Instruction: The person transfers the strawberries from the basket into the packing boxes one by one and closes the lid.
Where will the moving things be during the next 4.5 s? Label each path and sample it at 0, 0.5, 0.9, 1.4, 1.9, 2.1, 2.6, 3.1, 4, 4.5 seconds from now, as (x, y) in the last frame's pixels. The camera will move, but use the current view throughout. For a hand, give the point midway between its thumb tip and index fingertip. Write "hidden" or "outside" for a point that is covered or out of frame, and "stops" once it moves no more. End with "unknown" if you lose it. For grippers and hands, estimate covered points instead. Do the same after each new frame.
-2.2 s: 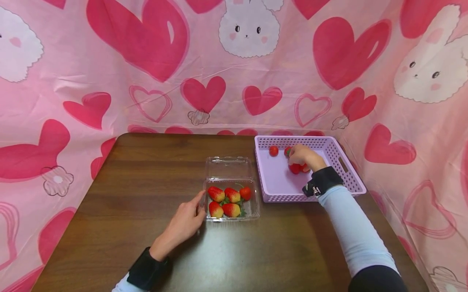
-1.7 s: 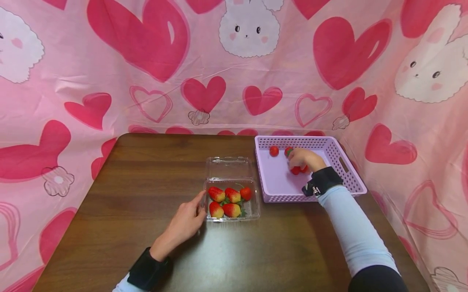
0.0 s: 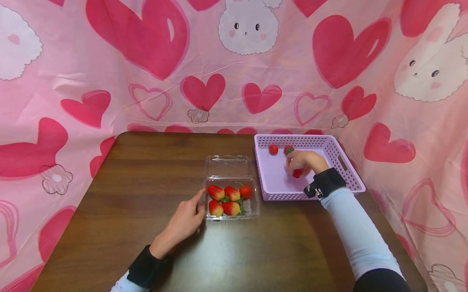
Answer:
red strawberry with yellow top: (297, 172) (292, 172) (287, 171) (283, 169) (274, 173) (270, 174) (261, 181) (251, 188) hidden hidden
right hand: (289, 171) (286, 170) (283, 169) (278, 166) (271, 173) (267, 176) (256, 183) (247, 189) (241, 202) (242, 202)

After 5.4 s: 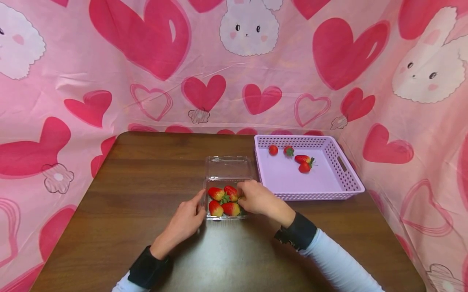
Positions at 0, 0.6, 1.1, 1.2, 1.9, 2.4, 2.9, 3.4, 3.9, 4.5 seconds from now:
right hand: (238, 202) (243, 190) (255, 178) (256, 176) (271, 167) (284, 164) (293, 164) (298, 164) (303, 163) (303, 164)

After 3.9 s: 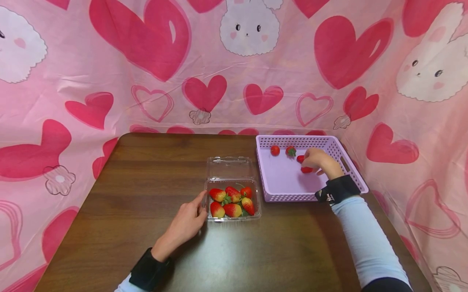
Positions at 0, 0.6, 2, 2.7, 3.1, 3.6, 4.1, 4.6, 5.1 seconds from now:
small red strawberry: (307, 170) (307, 170) (307, 168) (307, 170) (307, 170) (307, 170) (304, 170) (297, 171) (291, 172)
right hand: (305, 164) (305, 165) (306, 165) (308, 169) (308, 168) (305, 167) (303, 167) (296, 169) (292, 170)

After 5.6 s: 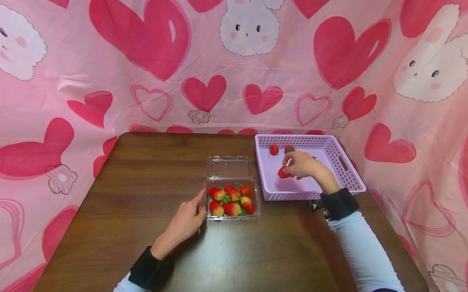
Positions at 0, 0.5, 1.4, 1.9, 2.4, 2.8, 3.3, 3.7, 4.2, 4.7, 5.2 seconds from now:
small red strawberry: (284, 173) (277, 174) (257, 178) (245, 183) (237, 193) (235, 196) stops
right hand: (284, 170) (277, 172) (256, 176) (243, 184) (235, 191) (232, 194) (232, 196) (233, 197) (235, 190) (242, 182) (250, 176)

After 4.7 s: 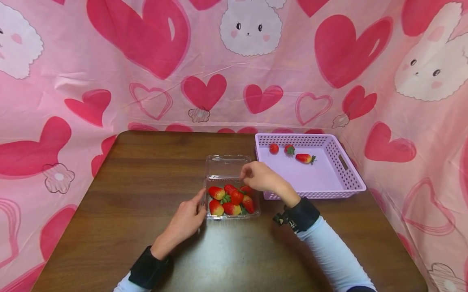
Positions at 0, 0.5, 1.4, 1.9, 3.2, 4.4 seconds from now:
right hand: (242, 182) (250, 176) (270, 163) (280, 157) (302, 154) (305, 155)

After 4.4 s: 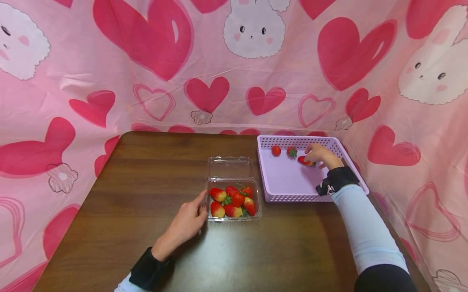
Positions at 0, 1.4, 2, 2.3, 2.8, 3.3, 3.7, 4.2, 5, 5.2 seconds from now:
long red strawberry with yellow top: (306, 161) (305, 164) (304, 164) (303, 164) (299, 163) (293, 164) (289, 166) (285, 168) (280, 172) (279, 174)
right hand: (307, 157) (305, 164) (305, 163) (304, 162) (300, 163) (294, 165) (290, 166) (285, 169) (282, 174) (280, 176)

